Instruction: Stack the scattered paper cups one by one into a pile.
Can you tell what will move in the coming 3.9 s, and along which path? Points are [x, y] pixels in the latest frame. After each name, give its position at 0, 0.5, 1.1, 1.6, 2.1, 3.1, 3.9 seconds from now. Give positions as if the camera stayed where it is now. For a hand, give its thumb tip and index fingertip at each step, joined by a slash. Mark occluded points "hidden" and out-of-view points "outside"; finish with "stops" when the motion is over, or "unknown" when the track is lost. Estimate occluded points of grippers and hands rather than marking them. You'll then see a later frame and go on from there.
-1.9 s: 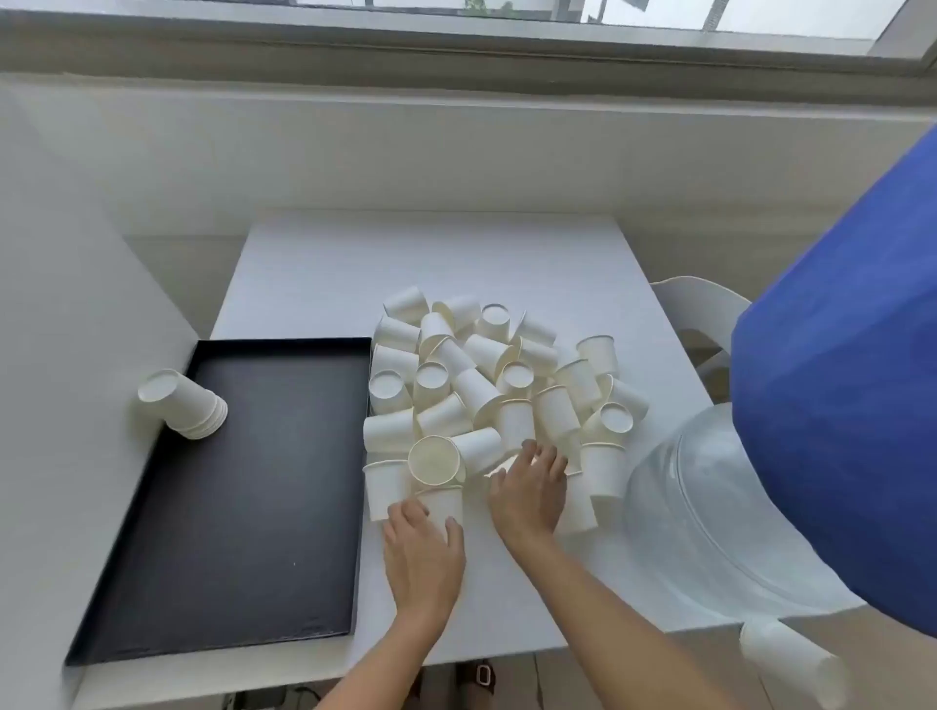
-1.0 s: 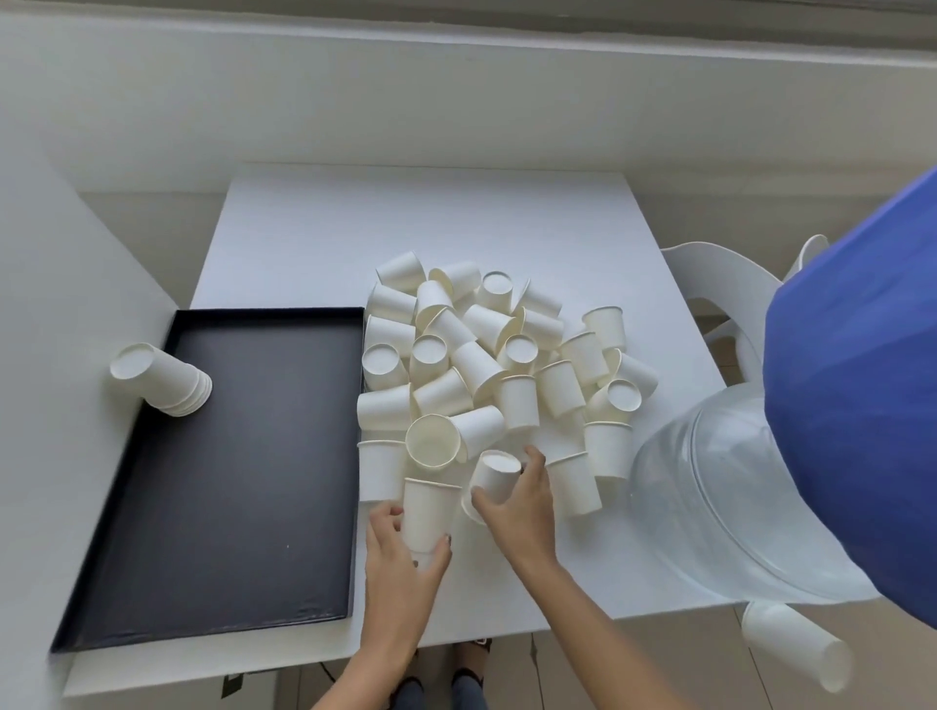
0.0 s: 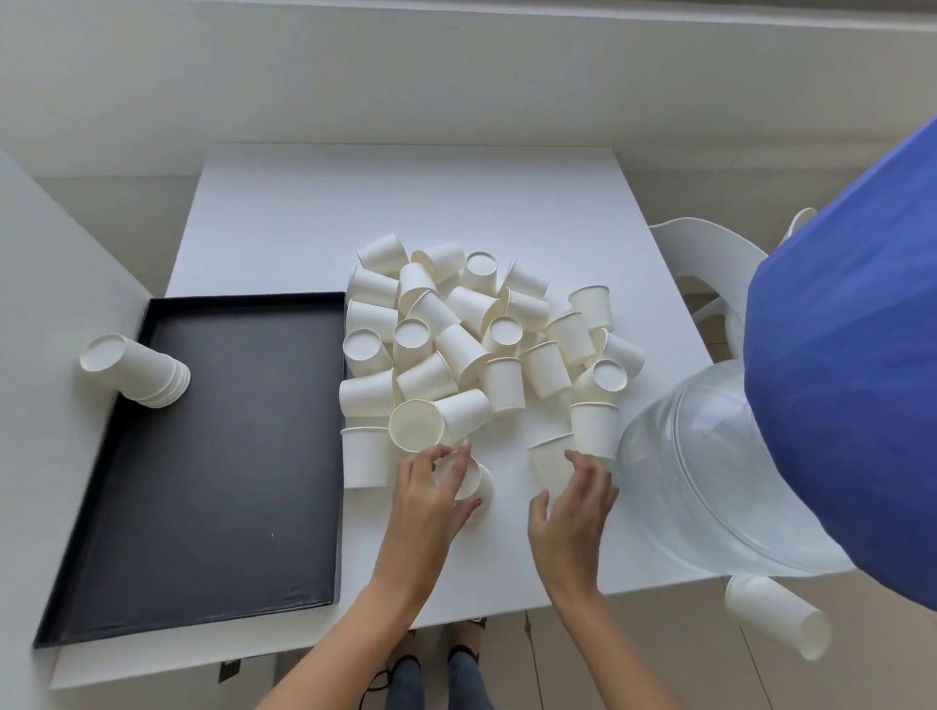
white paper cup: [553, 463] [560, 459] [479, 496] [462, 495] stops
white paper cup: [366, 457] [366, 457] [365, 449] [367, 454] [377, 447] [513, 443] [555, 454]
left hand: [469, 509]/[468, 448] [476, 512]/[474, 452] [404, 486]/[390, 449] [395, 482]/[353, 436] [389, 481]/[353, 458] [448, 523]/[444, 480] [463, 523]/[458, 482]
right hand: [547, 496]/[567, 455] [546, 478]/[589, 460] [465, 508]/[479, 449] [453, 516]/[459, 454] [482, 522]/[496, 476] [480, 521]/[505, 483] [547, 483]/[583, 449]

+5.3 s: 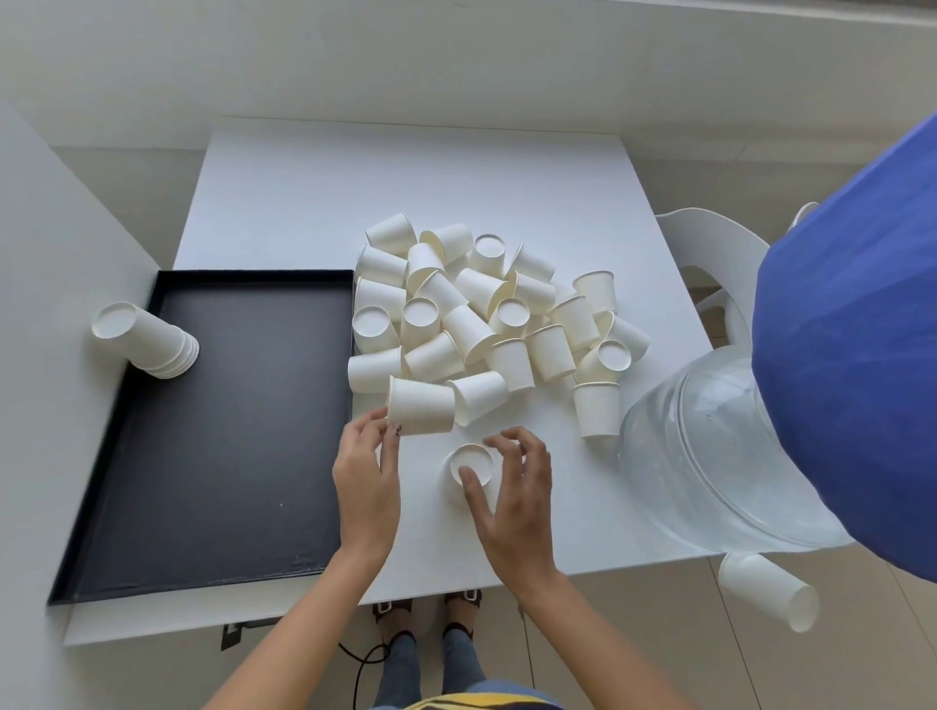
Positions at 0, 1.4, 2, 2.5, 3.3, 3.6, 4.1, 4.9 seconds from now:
white paper cup: [420, 405] [467, 476] [467, 476] hidden hidden hidden hidden hidden
white paper cup: [479, 397] [479, 397] [479, 405] [479, 472] [473, 475] [473, 475] hidden hidden
white paper cup: [596, 408] [596, 408] [596, 408] [596, 408] [591, 398] [585, 401] [488, 465] [476, 474]
left hand: [388, 426]/[398, 424] [445, 463]/[446, 440] [448, 461]/[449, 444] [421, 452]/[447, 444] [463, 466]/[439, 438] [455, 464]/[440, 443] [424, 456]/[440, 440] [452, 448]/[458, 432]
right hand: [467, 465]/[485, 441] [491, 435]/[495, 396] [478, 434]/[501, 393] [474, 481]/[482, 425] [585, 415]/[622, 387] [570, 420]/[615, 402] [473, 476]/[504, 437] [523, 387]/[549, 373]

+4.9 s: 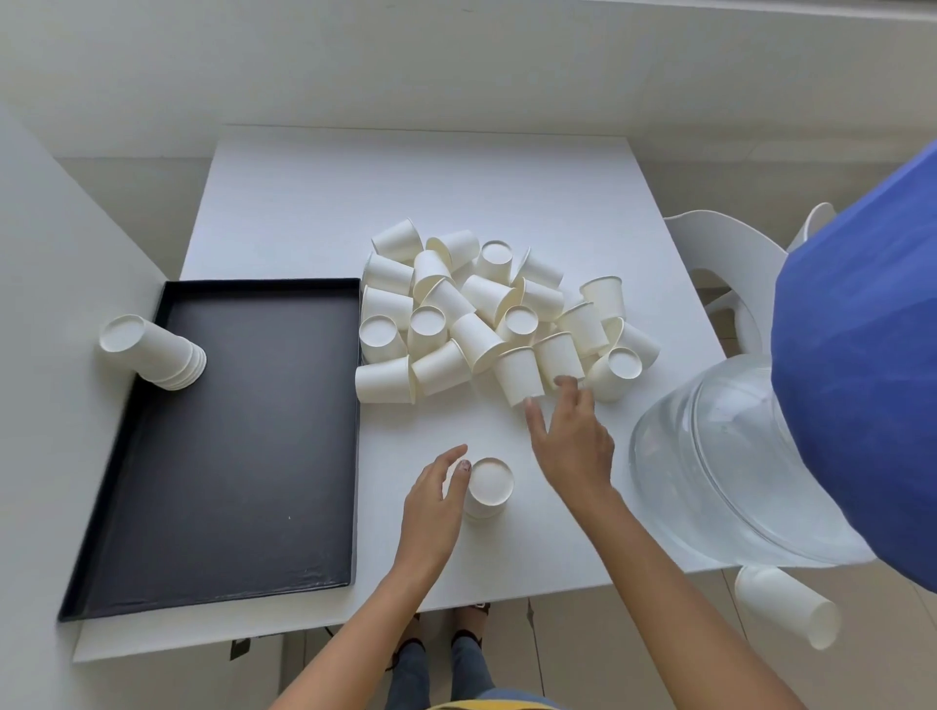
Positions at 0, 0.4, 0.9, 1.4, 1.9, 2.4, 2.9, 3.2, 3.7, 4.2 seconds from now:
white paper cup: [558, 357] [553, 356] [551, 374] [486, 476] [477, 477] [477, 477] [477, 477] hidden hidden hidden
white paper cup: [518, 376] [518, 376] [518, 376] [518, 376] [518, 376] [517, 368] [505, 402] [479, 471] [476, 478] [484, 477]
left hand: [463, 461]/[469, 443] [460, 460]/[467, 440] [444, 452]/[458, 432] [426, 452]/[443, 433] [426, 459]/[441, 440] [442, 459]/[450, 440] [438, 455]/[448, 438] [428, 452]/[447, 437] [433, 451]/[445, 438] [463, 453]/[463, 438]
right hand: [534, 397]/[560, 382] [553, 373]/[577, 344] [550, 381]/[574, 360] [468, 474]/[500, 452] [499, 408]/[522, 398] [505, 379]/[542, 341] [494, 406]/[520, 373] [462, 471]/[476, 424] [473, 443]/[490, 417] [598, 368]/[631, 333]

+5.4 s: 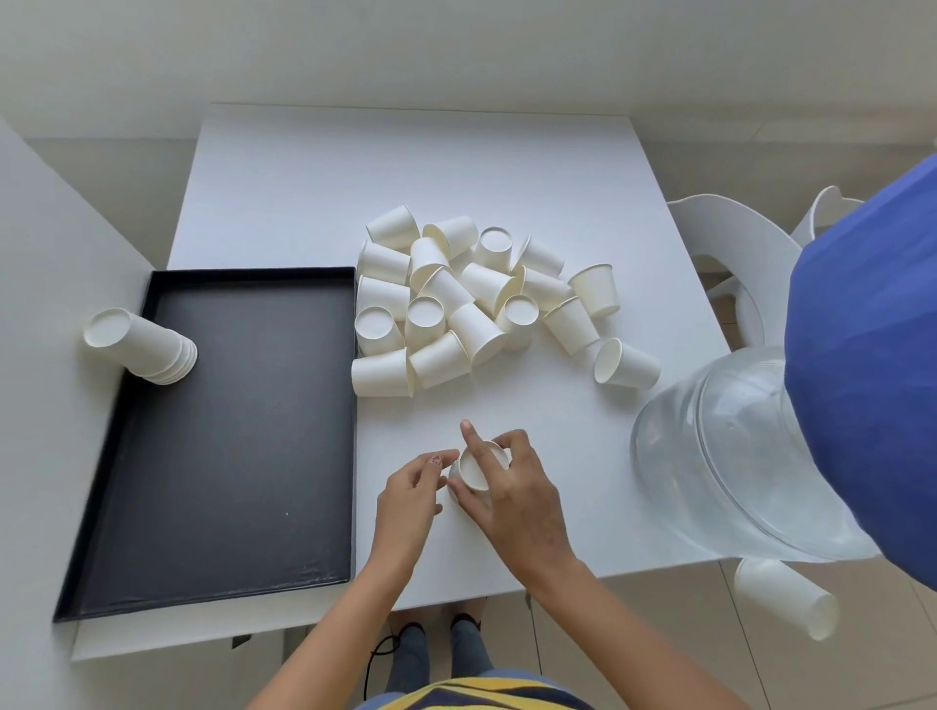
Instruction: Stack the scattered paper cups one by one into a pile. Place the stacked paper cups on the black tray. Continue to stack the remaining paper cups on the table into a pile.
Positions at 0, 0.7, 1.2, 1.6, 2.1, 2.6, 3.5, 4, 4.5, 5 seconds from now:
white paper cup: [627, 365] [615, 373] [589, 372] [511, 438] [478, 473] hidden hidden hidden hidden hidden
stack of white paper cups: hidden hidden hidden hidden hidden [478, 472] [192, 451] [92, 481] stops
left hand: [431, 457]/[458, 450] [474, 464]/[472, 446] [474, 462]/[472, 445] [428, 440]/[464, 445] [477, 501]/[469, 450] [493, 504]/[477, 447] [260, 455]/[191, 443] [162, 474]/[85, 484] [190, 478]/[126, 514] [400, 397]/[366, 352]
right hand: [453, 482]/[468, 426] [610, 400]/[622, 338] [578, 393]/[609, 357] [502, 459]/[517, 404] [460, 482]/[463, 417] [508, 447]/[508, 418] [279, 442]/[248, 435] [178, 468]/[147, 461] [257, 403]/[234, 390] [461, 389]/[439, 343]

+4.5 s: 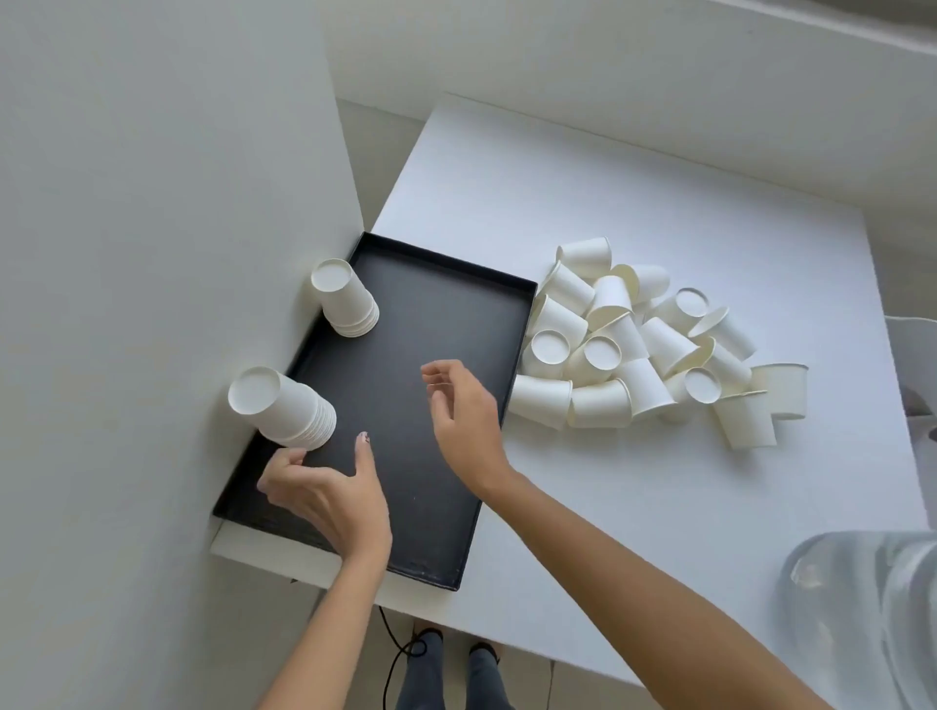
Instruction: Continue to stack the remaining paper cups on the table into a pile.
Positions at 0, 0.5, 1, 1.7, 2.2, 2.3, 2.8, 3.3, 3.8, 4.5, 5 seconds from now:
white paper cup: [540, 401] [547, 401] [556, 422] [607, 446] [621, 478] [614, 486] [612, 495] hidden hidden hidden hidden
white paper cup: [600, 405] [591, 414] [620, 458] [604, 488] hidden hidden hidden hidden hidden hidden hidden
white paper cup: [646, 388] [646, 388] [646, 388] [646, 388] [646, 388] [646, 388] [652, 416] [628, 484] [606, 493] [606, 493] hidden
white paper cup: [548, 354] [548, 354] [548, 354] [548, 354] [548, 354] [548, 354] [548, 354] [549, 357] [552, 365] [538, 389] [539, 390]
white paper cup: [693, 392] [693, 392] [693, 392] [693, 392] [693, 392] [693, 392] [693, 392] [693, 392] [693, 392] [683, 418] [626, 482]
left hand: [363, 440]/[307, 453] [565, 435]/[548, 379] [545, 446]/[543, 393] [608, 462]/[626, 418] [623, 492]/[669, 462] [616, 500]/[662, 471] [574, 466]/[579, 445] [555, 367]/[547, 319] [560, 385]/[569, 344] [565, 407]/[547, 403] [556, 407]/[549, 396]
right hand: [444, 394]/[427, 373] [623, 449]/[614, 393] [611, 473]/[648, 459] [601, 516]/[631, 467] [697, 490]/[695, 457] [682, 449]/[685, 429] [628, 427]/[674, 391] [600, 494]/[634, 454] [627, 478]/[619, 467] [687, 423]/[707, 394] [622, 491]/[648, 445]

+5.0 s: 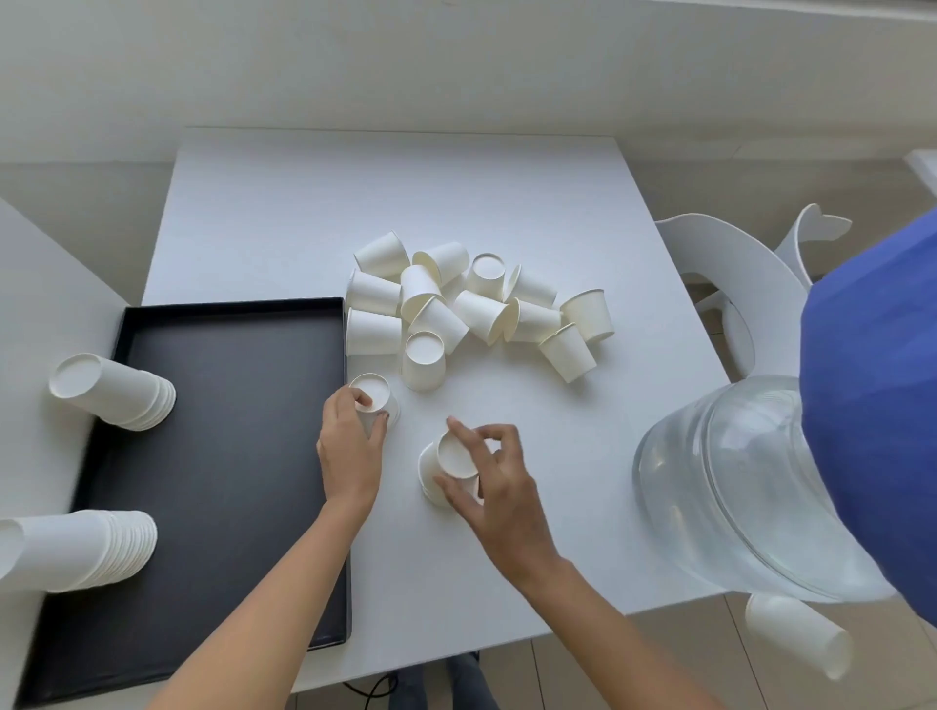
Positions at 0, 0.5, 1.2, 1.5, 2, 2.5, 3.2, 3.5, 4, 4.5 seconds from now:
white paper cup: [372, 400] [371, 398] [443, 464] [453, 471] [454, 470] [452, 469] hidden hidden hidden hidden
white paper cup: [568, 353] [568, 353] [568, 353] [568, 353] [564, 348] [520, 394] [451, 471] [445, 475] [453, 470] hidden
white paper cup: [423, 357] [423, 357] [423, 357] [423, 357] [423, 357] [423, 357] [423, 357] [423, 357] [428, 379] [459, 443]
left hand: [381, 414]/[368, 406] [396, 414]/[356, 378] [464, 483]/[433, 433] [469, 496]/[456, 444] [467, 493]/[457, 442] [465, 495]/[446, 433] [455, 489]/[438, 447] [466, 493]/[439, 448] stops
right hand: [440, 473]/[451, 420] [462, 506]/[450, 436] [521, 504]/[522, 451] [545, 460]/[542, 418] [562, 374]/[587, 339] [520, 416]/[548, 386] [440, 488]/[447, 436] [440, 393]/[445, 378] [418, 384]/[419, 353] [450, 444]/[460, 381]

